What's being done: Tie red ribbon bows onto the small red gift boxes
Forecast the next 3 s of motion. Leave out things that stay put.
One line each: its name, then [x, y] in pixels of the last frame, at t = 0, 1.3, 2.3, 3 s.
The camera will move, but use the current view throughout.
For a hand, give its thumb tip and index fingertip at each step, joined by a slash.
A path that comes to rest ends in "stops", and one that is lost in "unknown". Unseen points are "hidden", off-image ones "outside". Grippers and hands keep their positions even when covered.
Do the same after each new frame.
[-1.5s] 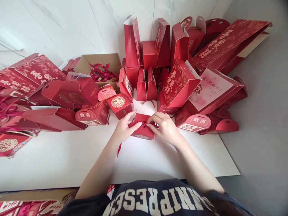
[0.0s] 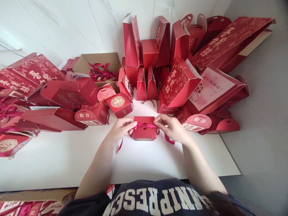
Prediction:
small red gift box: [144, 129] [144, 129] [146, 132] [147, 140]
red satin ribbon: [145, 125] [145, 126] [150, 128] [154, 134]
left hand: [139, 122]/[135, 130] [135, 131]/[135, 133] [141, 128]/[143, 128] [144, 133]/[144, 135]
right hand: [156, 123]/[156, 125] [155, 121]/[155, 120] [159, 125]/[158, 123] [156, 134]/[155, 135]

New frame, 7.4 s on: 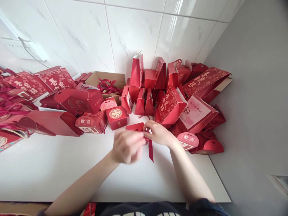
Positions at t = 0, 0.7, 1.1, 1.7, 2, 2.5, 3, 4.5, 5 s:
small red gift box: [139, 130] [137, 136] [138, 138] [139, 140] [138, 139] [136, 137] [136, 138] [137, 140] [137, 141]
red satin ribbon: [150, 141] [137, 132] [135, 135] [138, 136] [138, 135] [135, 134] [138, 133] [131, 136] [133, 135]
left hand: [144, 141]/[144, 139] [129, 128]/[126, 132] [133, 134]/[125, 141] [134, 137]/[126, 142] [132, 136]/[124, 142] [126, 144]/[123, 146] [128, 138]/[132, 140] [138, 133]/[137, 137] [138, 134]/[138, 136]
right hand: [143, 132]/[145, 133] [143, 130]/[145, 133] [142, 131]/[144, 134] [143, 133]/[145, 135] [143, 132]/[146, 135] [145, 128]/[150, 131] [144, 129]/[149, 131] [138, 134]/[135, 128] [140, 131]/[138, 135]

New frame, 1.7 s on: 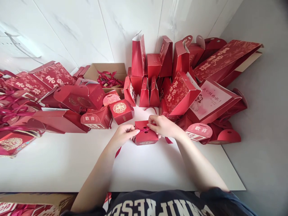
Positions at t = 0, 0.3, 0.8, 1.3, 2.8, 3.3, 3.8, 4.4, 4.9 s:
red satin ribbon: [144, 130] [144, 128] [141, 127] [144, 126] [137, 130] [139, 129] [139, 128] [138, 128] [137, 129]
left hand: [140, 130]/[132, 136] [138, 130]/[130, 136] [132, 138]/[129, 140] [134, 132]/[138, 134] [144, 126]/[144, 130] [145, 127]/[144, 130] [143, 123]/[138, 124] [143, 121]/[139, 124] [142, 120]/[140, 124]
right hand: [149, 126]/[152, 128] [149, 125]/[153, 127] [151, 121]/[156, 123] [150, 121]/[155, 123] [144, 127]/[141, 121] [146, 124]/[144, 128] [147, 122]/[147, 126] [144, 126]/[144, 125] [143, 129]/[142, 126]

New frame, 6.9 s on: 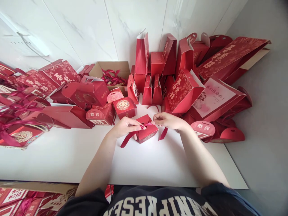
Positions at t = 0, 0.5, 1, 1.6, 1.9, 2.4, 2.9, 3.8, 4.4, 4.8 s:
left hand: [142, 128]/[145, 128] [144, 124]/[145, 123] [144, 123]/[145, 122] [144, 125]/[145, 123] [145, 124]/[145, 127] [145, 122]/[146, 124] [145, 123]/[145, 125] [137, 118]/[135, 119] [138, 123]/[134, 128] [137, 120]/[132, 127]
right hand: [151, 124]/[158, 126] [154, 125]/[151, 126] [151, 122]/[146, 121] [147, 123]/[141, 122] [147, 124]/[141, 124] [149, 123]/[147, 125] [147, 120]/[146, 123] [157, 120]/[155, 122] [150, 121]/[155, 124] [150, 118]/[151, 122]

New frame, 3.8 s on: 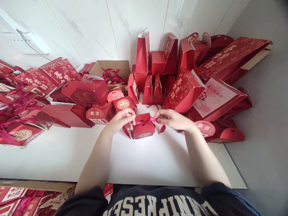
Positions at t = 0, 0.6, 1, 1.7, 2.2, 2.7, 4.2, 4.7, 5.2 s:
left hand: [137, 117]/[135, 118] [138, 122]/[134, 128] [137, 120]/[132, 127] [133, 124]/[133, 132] [143, 126]/[147, 126] [143, 122]/[144, 124] [136, 123]/[133, 128] [138, 129]/[139, 129] [145, 127]/[144, 126]
right hand: [157, 120]/[155, 122] [151, 120]/[155, 123] [150, 117]/[151, 122] [153, 119]/[155, 120] [152, 118]/[156, 120] [153, 119]/[156, 124] [154, 117]/[157, 121] [152, 119]/[157, 122] [152, 119]/[157, 122]

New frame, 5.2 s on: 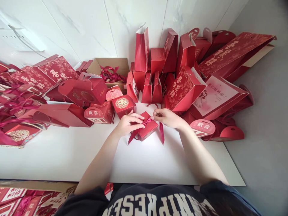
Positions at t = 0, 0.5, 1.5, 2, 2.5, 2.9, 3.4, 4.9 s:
left hand: [144, 127]/[144, 125] [143, 124]/[144, 121] [143, 123]/[145, 122] [144, 123]/[140, 123] [142, 122]/[140, 123] [142, 121]/[140, 122] [142, 122]/[140, 124] [143, 126]/[141, 124]
right hand: [152, 118]/[156, 121] [153, 125]/[150, 126] [149, 123]/[146, 122] [146, 120]/[146, 123] [145, 122]/[144, 123] [147, 123]/[145, 124] [143, 125]/[142, 117] [147, 123]/[144, 125]

